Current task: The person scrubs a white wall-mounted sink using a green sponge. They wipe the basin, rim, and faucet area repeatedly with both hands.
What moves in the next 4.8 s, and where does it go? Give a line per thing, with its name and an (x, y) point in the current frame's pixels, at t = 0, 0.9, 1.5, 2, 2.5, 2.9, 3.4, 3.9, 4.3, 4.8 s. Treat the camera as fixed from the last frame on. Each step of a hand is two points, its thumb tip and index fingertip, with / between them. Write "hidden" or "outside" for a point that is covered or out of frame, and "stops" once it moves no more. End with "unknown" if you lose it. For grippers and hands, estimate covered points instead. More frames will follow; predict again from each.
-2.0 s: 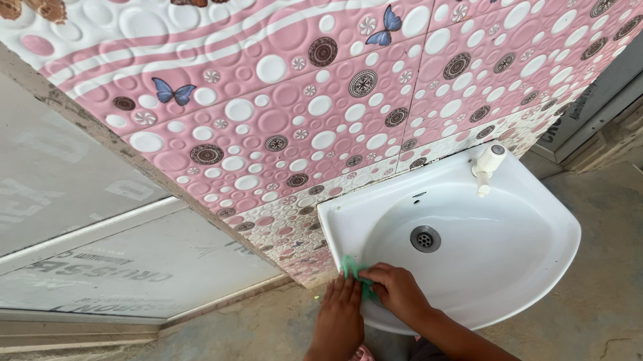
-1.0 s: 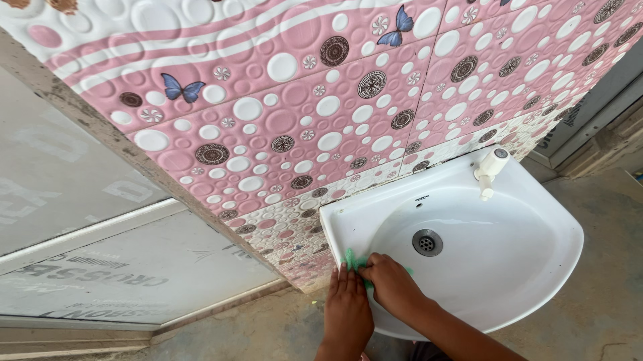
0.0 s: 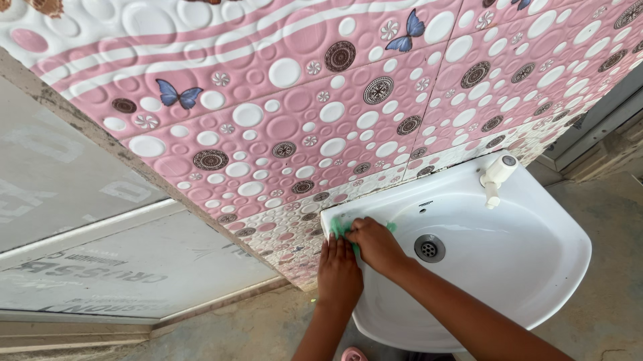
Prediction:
green sponge: (344, 232) (333, 232) (331, 232) (342, 253) (341, 238) (337, 224) (344, 255) (344, 246) (338, 222) (341, 245)
left hand: (351, 262)/(345, 240) (340, 241)/(338, 231) (331, 237)/(329, 226) (345, 260)/(344, 256) (342, 249)/(340, 248) (340, 233)/(332, 235) (347, 264)/(341, 266) (346, 256)/(336, 260) (343, 231)/(331, 235) (343, 251)/(327, 253)
right hand: (357, 240)/(348, 239) (353, 234)/(341, 226) (345, 236)/(333, 229) (358, 255)/(348, 250) (346, 244)/(345, 236) (349, 230)/(339, 224) (357, 264)/(344, 257) (352, 250)/(346, 244) (346, 226)/(341, 221) (351, 252)/(345, 246)

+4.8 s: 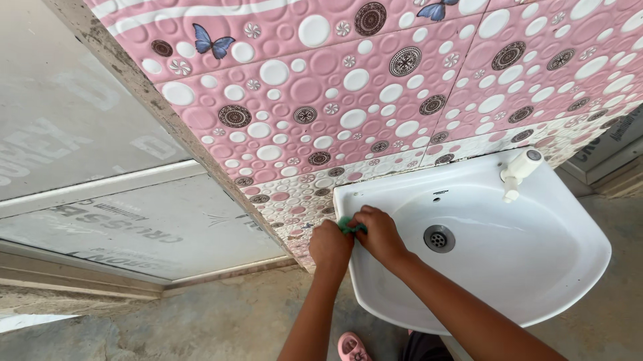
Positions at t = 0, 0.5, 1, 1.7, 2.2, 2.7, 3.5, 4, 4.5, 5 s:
green sponge: (350, 227) (355, 237) (354, 215) (351, 230) (356, 230) (359, 210) (354, 238) (354, 224) (355, 195) (383, 195)
left hand: (351, 233)/(335, 233) (355, 247)/(346, 250) (356, 223)/(345, 226) (349, 239)/(338, 241) (357, 241)/(350, 245) (359, 218)/(351, 223) (355, 246)/(344, 248) (352, 232)/(347, 237) (347, 207)/(349, 214) (384, 221)/(378, 199)
right hand: (358, 234)/(353, 227) (361, 244)/(357, 236) (359, 221)/(355, 214) (358, 237)/(355, 231) (361, 237)/(357, 230) (365, 215)/(360, 209) (364, 249)/(354, 240) (360, 229)/(352, 224) (356, 207)/(349, 193) (391, 208)/(386, 190)

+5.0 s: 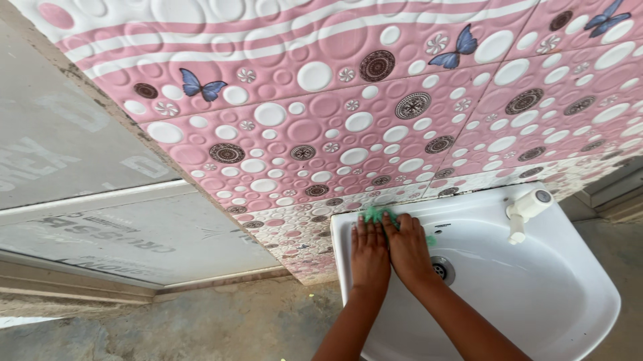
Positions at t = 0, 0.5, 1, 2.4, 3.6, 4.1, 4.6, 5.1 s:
green sponge: (382, 218) (368, 220) (358, 221) (372, 225) (365, 220) (356, 220) (389, 214) (429, 207)
left hand: (382, 244)/(376, 221) (372, 246)/(360, 222) (358, 249)/(354, 223) (366, 255)/(369, 227) (368, 250)/(370, 224) (364, 252)/(365, 226) (392, 252)/(397, 220) (430, 247)/(435, 214)
right hand: (390, 232)/(385, 213) (376, 238)/(372, 217) (367, 243)/(366, 225) (382, 246)/(381, 225) (384, 242)/(375, 222) (374, 234)/(367, 221) (411, 228)/(403, 214) (451, 223)/(444, 207)

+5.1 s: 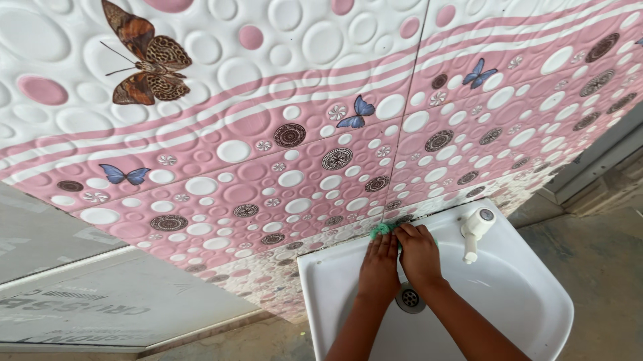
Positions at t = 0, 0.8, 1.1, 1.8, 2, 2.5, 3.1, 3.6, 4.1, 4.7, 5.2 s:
green sponge: (385, 231) (328, 254) (322, 263) (347, 259) (365, 254) (404, 239) (372, 251) (333, 306) (336, 339) (324, 276) (309, 299)
left hand: (392, 269)/(392, 236) (336, 283)/(334, 257) (331, 292)/(325, 269) (357, 294)/(351, 264) (373, 293)/(369, 258) (408, 273)/(411, 248) (378, 276)/(378, 256) (333, 319)/(341, 306) (338, 356)/(340, 338) (321, 291)/(330, 272) (318, 322)/(316, 302)
right hand: (406, 244)/(397, 229) (338, 267)/(335, 258) (329, 280)/(325, 269) (357, 272)/(353, 260) (379, 266)/(373, 255) (422, 242)/(421, 243) (392, 256)/(390, 249) (358, 314)/(344, 303) (352, 357)/(350, 344) (341, 278)/(334, 276) (327, 321)/(316, 303)

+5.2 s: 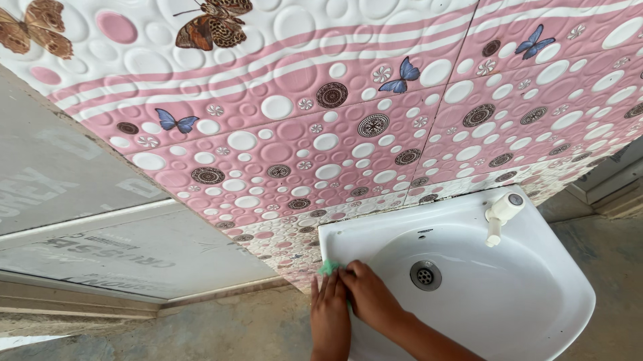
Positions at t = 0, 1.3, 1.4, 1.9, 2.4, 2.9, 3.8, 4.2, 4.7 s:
green sponge: (333, 269) (331, 282) (330, 285) (327, 255) (327, 242) (332, 294) (349, 276) (365, 251) (402, 233)
left hand: (339, 292)/(338, 273) (335, 293)/(332, 287) (336, 297)/(334, 288) (332, 258)/(333, 251) (335, 248)/(335, 242) (338, 302)/(335, 288) (359, 301)/(356, 285) (376, 272)/(375, 253) (410, 253)/(410, 236)
right hand: (349, 291)/(339, 273) (344, 288)/(329, 279) (344, 293)/(329, 283) (345, 256)/(327, 247) (343, 246)/(332, 240) (348, 299)/(332, 288) (371, 301)/(358, 280) (384, 268)/(375, 248) (418, 248)/(413, 231)

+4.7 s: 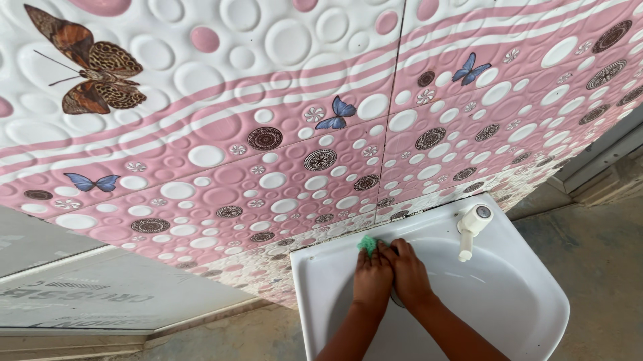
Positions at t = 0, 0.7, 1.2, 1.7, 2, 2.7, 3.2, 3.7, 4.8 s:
green sponge: (370, 245) (362, 244) (333, 270) (361, 245) (397, 235) (373, 245) (333, 280) (351, 254) (364, 249)
left hand: (381, 264)/(379, 247) (367, 264)/(369, 250) (340, 289)/(340, 272) (370, 264)/(369, 247) (403, 256)/(404, 238) (379, 265)/(381, 256) (343, 299)/(340, 280) (360, 275)/(361, 260) (371, 268)/(373, 261)
right hand: (386, 260)/(380, 243) (376, 259)/(372, 245) (344, 284)/(339, 268) (377, 260)/(373, 248) (411, 254)/(407, 241) (389, 263)/(385, 247) (349, 293)/(342, 276) (371, 270)/(364, 252) (383, 265)/(377, 249)

